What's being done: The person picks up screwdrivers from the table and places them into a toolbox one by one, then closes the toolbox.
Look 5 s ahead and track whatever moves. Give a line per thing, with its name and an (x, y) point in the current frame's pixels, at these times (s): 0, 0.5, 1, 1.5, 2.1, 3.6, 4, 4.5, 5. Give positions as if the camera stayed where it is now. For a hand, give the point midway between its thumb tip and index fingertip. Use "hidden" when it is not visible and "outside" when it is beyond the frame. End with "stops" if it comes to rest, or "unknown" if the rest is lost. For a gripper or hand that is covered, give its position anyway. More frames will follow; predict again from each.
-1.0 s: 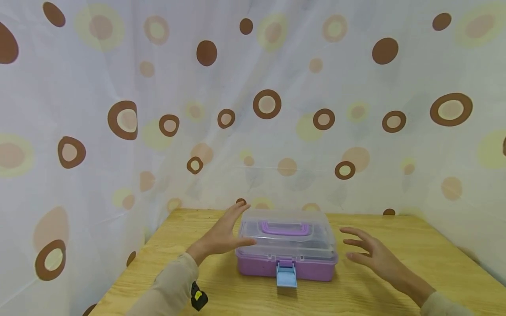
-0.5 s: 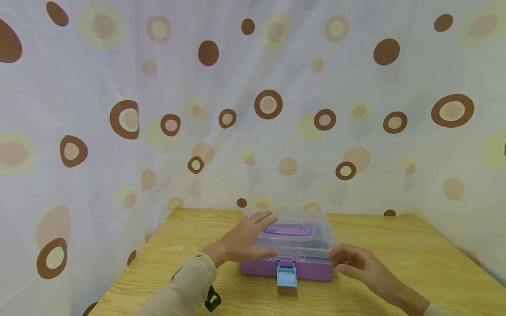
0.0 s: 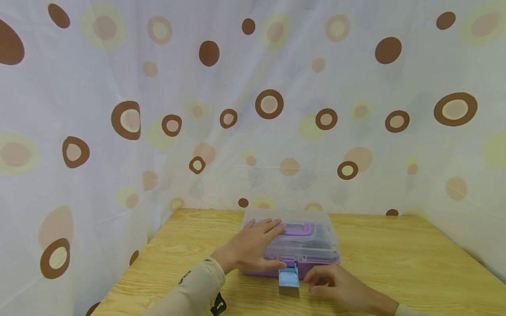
left hand: (291, 241) (288, 249) (287, 253) (288, 249) (288, 247) stops
right hand: (312, 278) (304, 278) (303, 276) (301, 270) stops

